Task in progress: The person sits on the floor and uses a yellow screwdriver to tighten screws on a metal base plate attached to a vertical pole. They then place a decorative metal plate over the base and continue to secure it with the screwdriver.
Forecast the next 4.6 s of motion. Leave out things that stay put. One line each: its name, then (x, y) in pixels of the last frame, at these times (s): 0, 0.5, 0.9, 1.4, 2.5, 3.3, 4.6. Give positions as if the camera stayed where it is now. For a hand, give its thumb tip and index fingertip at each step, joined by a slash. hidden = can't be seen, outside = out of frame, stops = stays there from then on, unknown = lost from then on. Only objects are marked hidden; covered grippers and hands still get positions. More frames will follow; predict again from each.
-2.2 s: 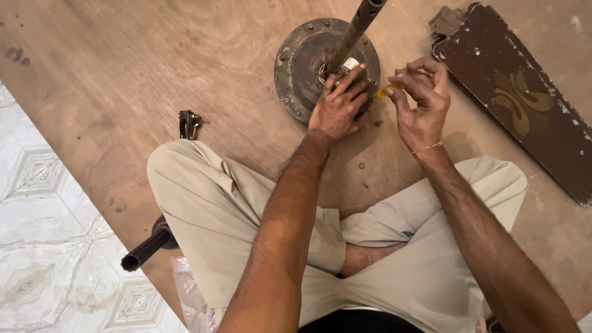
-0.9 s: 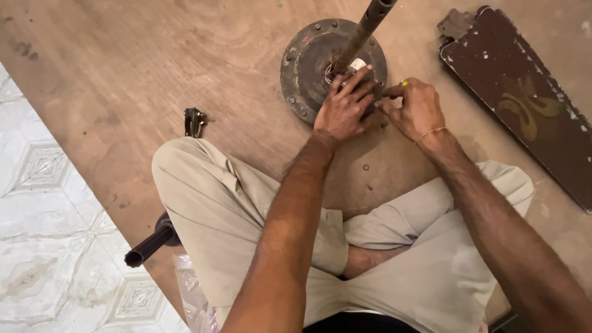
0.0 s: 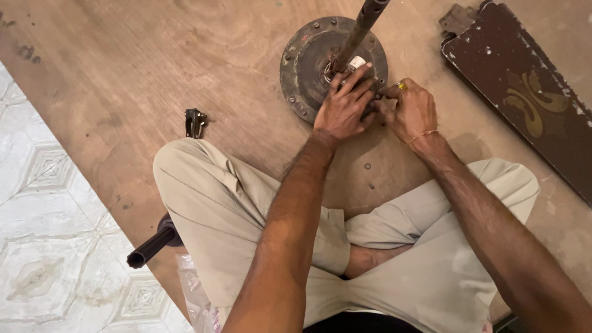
yellow screwdriver: (401, 87) (402, 86) (402, 85) (401, 86) (399, 85) hidden (410, 106)
small dark screw: hidden hidden hidden hidden hidden (384, 123) (394, 133)
right hand: (379, 105)/(384, 94) (381, 102)/(384, 93) (380, 103)/(386, 92) (381, 104)/(384, 92) (379, 103)/(381, 93) (394, 126)/(389, 116) (404, 113)/(415, 95)

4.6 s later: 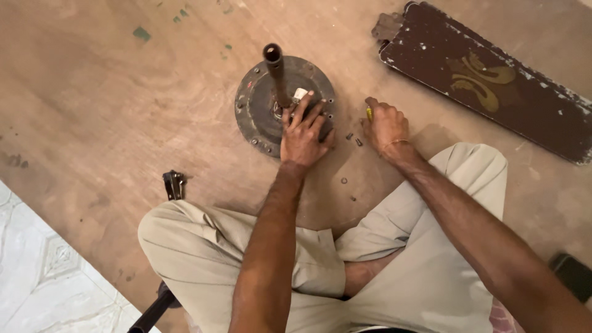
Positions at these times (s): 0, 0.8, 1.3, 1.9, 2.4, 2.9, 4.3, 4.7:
yellow screwdriver: (369, 113) (374, 133) stops
brown decorative fan blade: (488, 81) (498, 84) (492, 91) (527, 111) (516, 118) (570, 114) (554, 151) (475, 137)
left hand: (331, 131)/(324, 119) (332, 132)/(324, 118) (399, 99)/(376, 86) (381, 109)/(384, 99) (372, 116)/(376, 105) (371, 142)/(387, 115) (356, 156)/(362, 129) (326, 124)/(328, 98)
right hand: (363, 121)/(368, 103) (432, 85)/(434, 68) (435, 101)/(429, 74) (463, 61)/(485, 11) (459, 66)/(462, 30) (469, 148)/(464, 143) (424, 196)/(469, 115) (463, 173)/(428, 86)

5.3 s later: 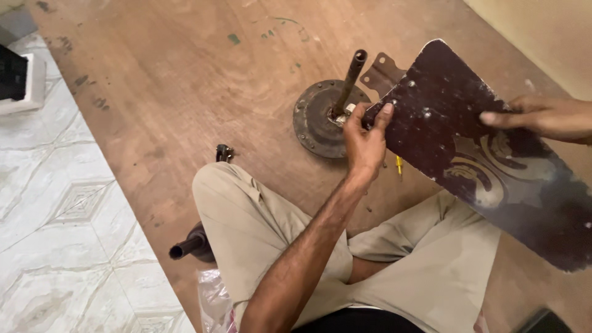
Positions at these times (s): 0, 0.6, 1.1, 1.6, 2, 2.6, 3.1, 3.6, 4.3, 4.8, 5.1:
brown decorative fan blade: (486, 155) (479, 126) (476, 127) (469, 128) (457, 139) (450, 142) (449, 143) (448, 137) (448, 138) (448, 138) (452, 140)
left hand: (390, 105)/(385, 112) (373, 98)/(354, 96) (395, 127)/(394, 130) (348, 118)/(331, 115) (346, 110)/(326, 89) (357, 121)/(323, 91) (358, 122)/(324, 92) (357, 120)/(326, 94) (361, 120)/(327, 93) stops
right hand: (486, 119)/(498, 134) (477, 127)/(472, 117) (433, 171)/(419, 109) (424, 161)/(412, 104) (414, 166)/(398, 122) (408, 166)/(395, 123) (411, 166)/(396, 125) (409, 168)/(395, 123) (411, 169)/(396, 122) (408, 169)/(391, 124) (407, 169)/(391, 125)

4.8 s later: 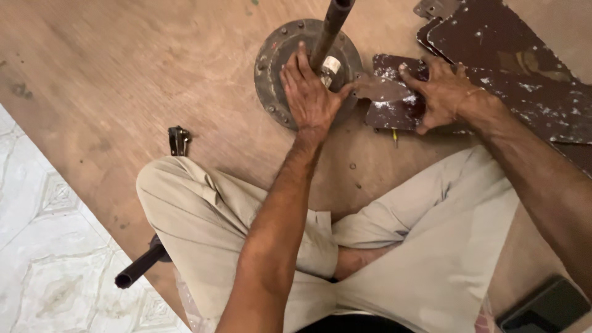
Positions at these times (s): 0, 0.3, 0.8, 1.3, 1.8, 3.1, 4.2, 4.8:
brown decorative fan blade: (481, 102) (486, 106) (488, 106) (494, 105) (490, 105) (485, 110) (465, 104) (466, 105)
small dark screw: (376, 130) hidden hidden hidden hidden hidden (360, 81) (358, 81)
left hand: (354, 85)/(300, 45) (360, 87)/(300, 53) stops
right hand: (421, 136)/(402, 72) (419, 137)/(402, 74) (418, 138)/(401, 75) (386, 154)/(393, 152) (368, 150)/(371, 152) (349, 153)/(351, 147) (367, 77)/(359, 69) (365, 85)/(359, 77)

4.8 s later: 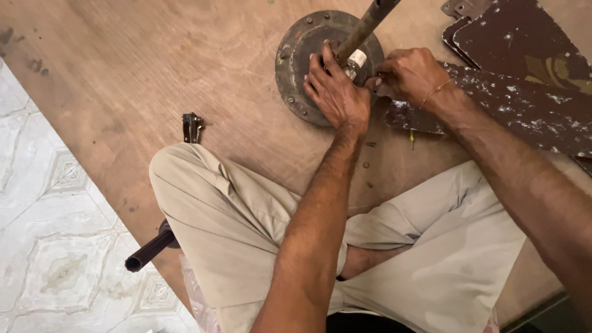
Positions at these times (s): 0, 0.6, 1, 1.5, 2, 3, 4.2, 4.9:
right hand: (387, 79)/(380, 69) (385, 73)/(388, 66) (378, 71)/(393, 67) (377, 72)/(396, 73) (375, 62)/(397, 72) (376, 61)/(398, 68) (384, 84)/(382, 72) (388, 76)/(394, 73)

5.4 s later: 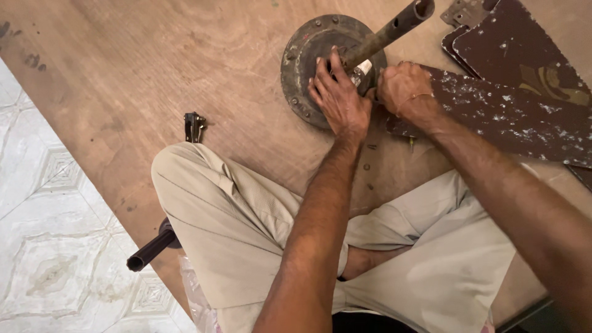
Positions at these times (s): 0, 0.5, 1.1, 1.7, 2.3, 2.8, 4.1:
brown decorative fan blade: (495, 115) (501, 117) (499, 116) (510, 115) (510, 117) (506, 115) (504, 117)
small dark screw: (372, 146) (372, 146) (372, 146) (377, 146) (382, 145) (402, 86) (378, 92)
right hand: (379, 84)/(390, 82) (387, 78)/(397, 71) (385, 81)/(393, 78) (389, 154)/(385, 148) (385, 148)/(380, 141) (404, 91)/(405, 84) (392, 97)/(383, 87)

